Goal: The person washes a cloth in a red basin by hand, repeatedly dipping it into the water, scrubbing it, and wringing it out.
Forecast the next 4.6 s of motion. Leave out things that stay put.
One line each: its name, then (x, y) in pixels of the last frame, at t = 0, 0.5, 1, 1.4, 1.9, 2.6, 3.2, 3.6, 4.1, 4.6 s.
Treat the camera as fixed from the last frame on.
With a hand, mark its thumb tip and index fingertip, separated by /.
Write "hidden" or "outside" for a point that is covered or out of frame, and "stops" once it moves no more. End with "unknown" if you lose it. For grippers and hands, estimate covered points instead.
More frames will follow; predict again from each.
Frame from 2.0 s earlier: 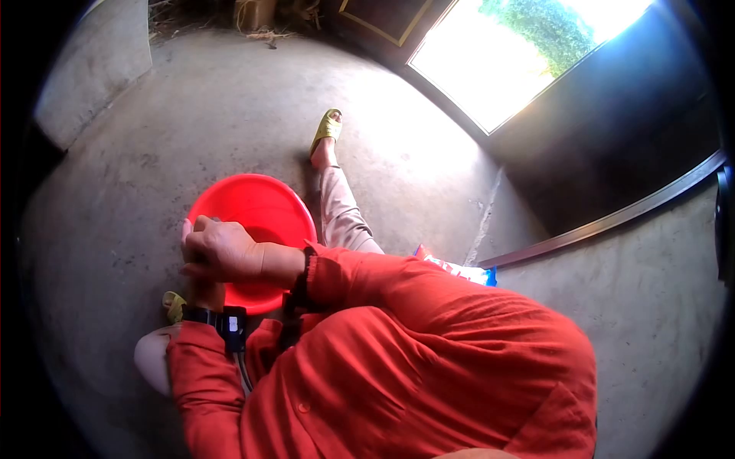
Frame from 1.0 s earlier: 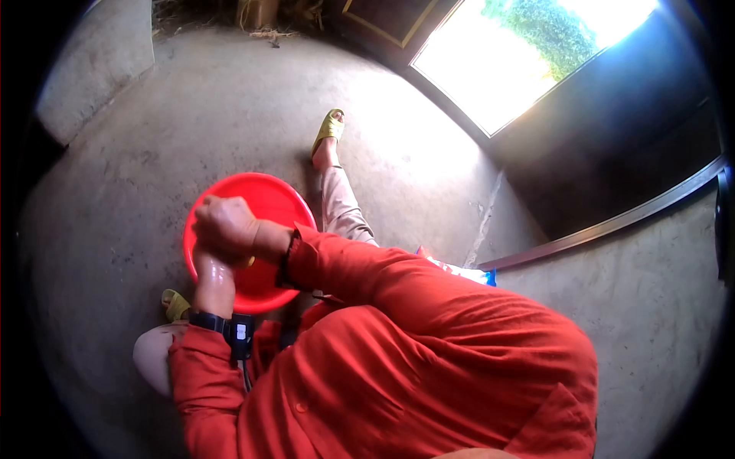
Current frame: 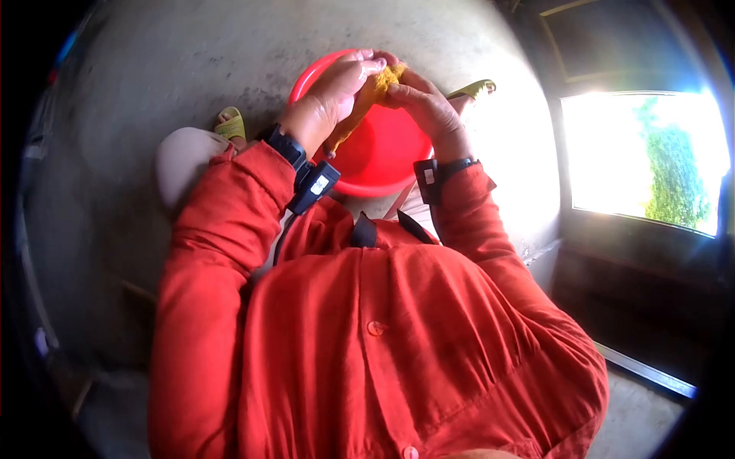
yellow and gray cloth: (371, 92) (380, 91) (364, 91) (372, 92) (327, 78) (374, 93) (370, 100) (379, 94) (387, 88) (371, 100)
left hand: (384, 60)/(395, 60) (348, 56)/(351, 51) (361, 77)/(380, 86) (351, 60)/(362, 63) (337, 66)/(360, 74) (350, 54)/(367, 61) (355, 49)/(364, 61) (365, 47)/(372, 42) (351, 65)/(371, 89) (355, 105)/(340, 98)
right hand: (395, 83)/(380, 71) (430, 83)/(418, 83) (348, 95)/(350, 88) (386, 66)/(379, 74) (329, 102)/(330, 85) (382, 84)/(388, 80) (379, 72)/(371, 74) (400, 83)/(388, 80) (435, 37)/(417, 44) (373, 61)/(377, 56)

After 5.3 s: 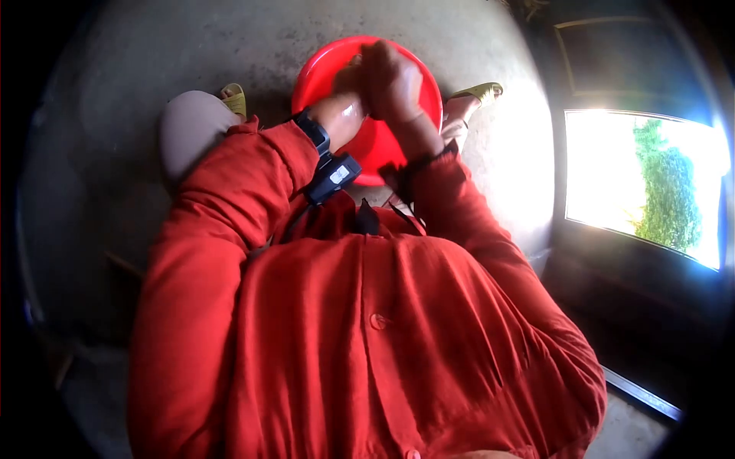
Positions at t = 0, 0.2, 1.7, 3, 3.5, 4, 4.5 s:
yellow and gray cloth: (358, 67) (392, 83) (377, 100) (403, 85) (404, 84) (397, 99) (446, 77)
left hand: (351, 97)/(351, 85) (379, 38)/(389, 54) (362, 61)/(377, 74) (376, 57)/(381, 50) (374, 55)/(379, 43) (401, 63)/(410, 56) (393, 59)/(388, 87)
right hand: (360, 58)/(372, 63) (412, 61)/(401, 66) (373, 74)/(384, 76) (432, 82)/(420, 77) (457, 87)/(449, 84) (430, 89)/(424, 71) (461, 79)/(449, 65)

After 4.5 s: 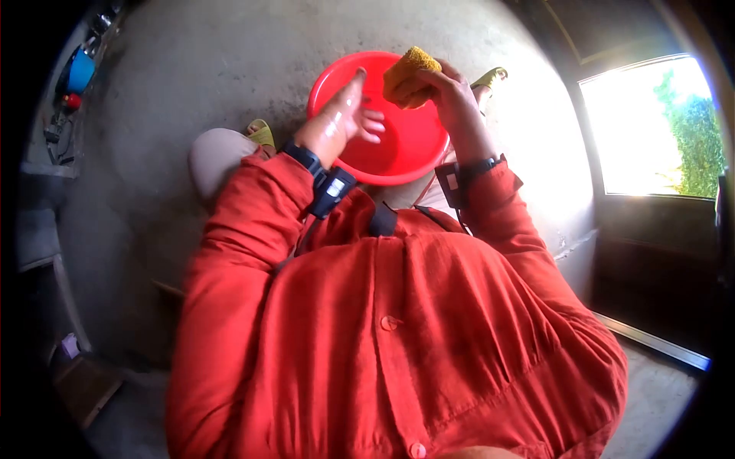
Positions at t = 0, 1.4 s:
yellow and gray cloth: (410, 78) (384, 89)
left hand: (367, 74)/(375, 98) (400, 109)/(394, 104)
right hand: (422, 76)/(412, 66) (374, 79)/(382, 82)

